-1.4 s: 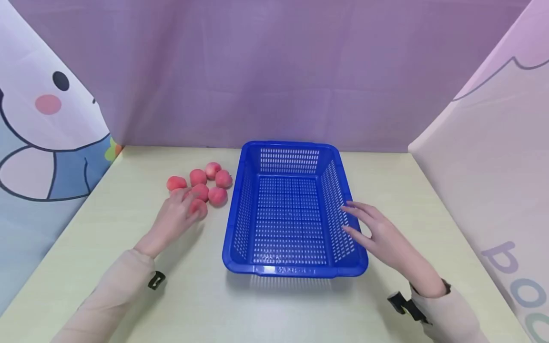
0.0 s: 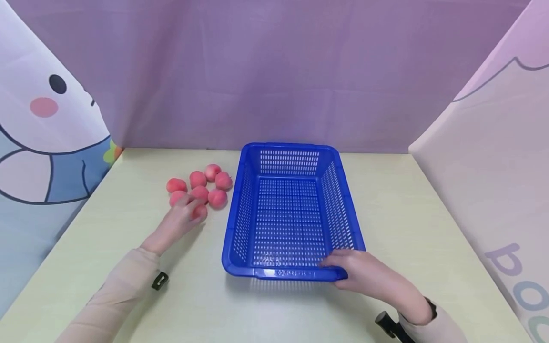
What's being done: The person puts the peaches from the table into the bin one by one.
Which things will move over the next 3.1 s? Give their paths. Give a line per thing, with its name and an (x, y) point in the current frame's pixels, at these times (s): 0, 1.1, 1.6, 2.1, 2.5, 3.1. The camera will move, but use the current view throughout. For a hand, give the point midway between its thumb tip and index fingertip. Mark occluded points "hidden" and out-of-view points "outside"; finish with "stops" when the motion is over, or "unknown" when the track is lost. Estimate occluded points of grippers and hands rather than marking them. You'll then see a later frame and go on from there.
pink peach: (199, 212) (200, 215) (199, 212) (211, 195) (221, 181) (266, 165)

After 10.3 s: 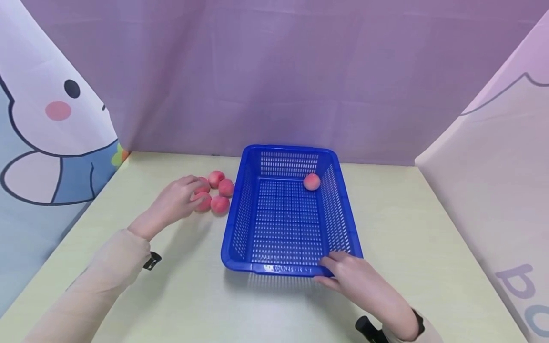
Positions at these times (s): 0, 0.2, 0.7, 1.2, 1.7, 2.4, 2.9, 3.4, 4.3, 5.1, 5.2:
pink peach: hidden hidden (184, 204) (184, 204) (185, 204) (185, 204) (187, 204) (186, 201) (205, 180) (241, 173) (247, 172)
left hand: (205, 193) (199, 195) (191, 200) (188, 202) (187, 203) (186, 203) (189, 205) (188, 203) (206, 188) (243, 175) (249, 175)

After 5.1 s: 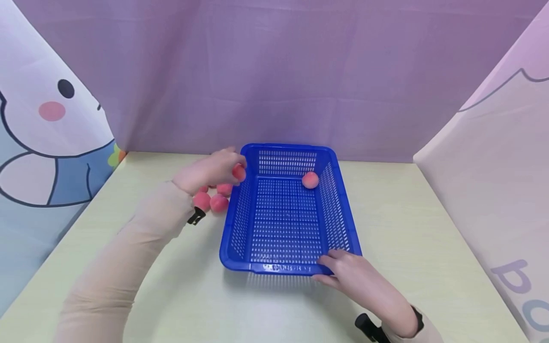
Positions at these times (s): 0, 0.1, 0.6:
pink peach: (238, 172) (245, 171) (274, 173)
left hand: (241, 175) (247, 174) (274, 176)

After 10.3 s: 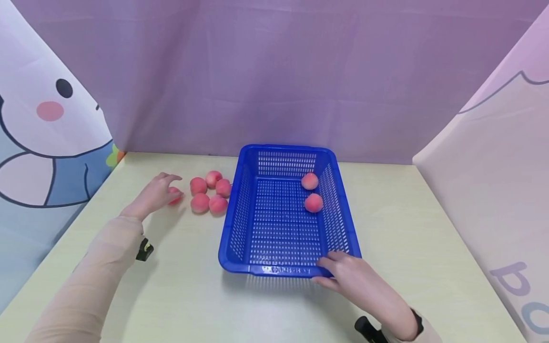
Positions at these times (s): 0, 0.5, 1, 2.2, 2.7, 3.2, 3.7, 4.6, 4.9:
pink peach: (174, 196) (174, 196) (175, 194) (177, 192) (179, 189) (187, 180) (204, 174) (241, 167) (255, 167)
left hand: (178, 185) (177, 190) (177, 192) (179, 194) (180, 190) (189, 184) (205, 177) (242, 170) (257, 171)

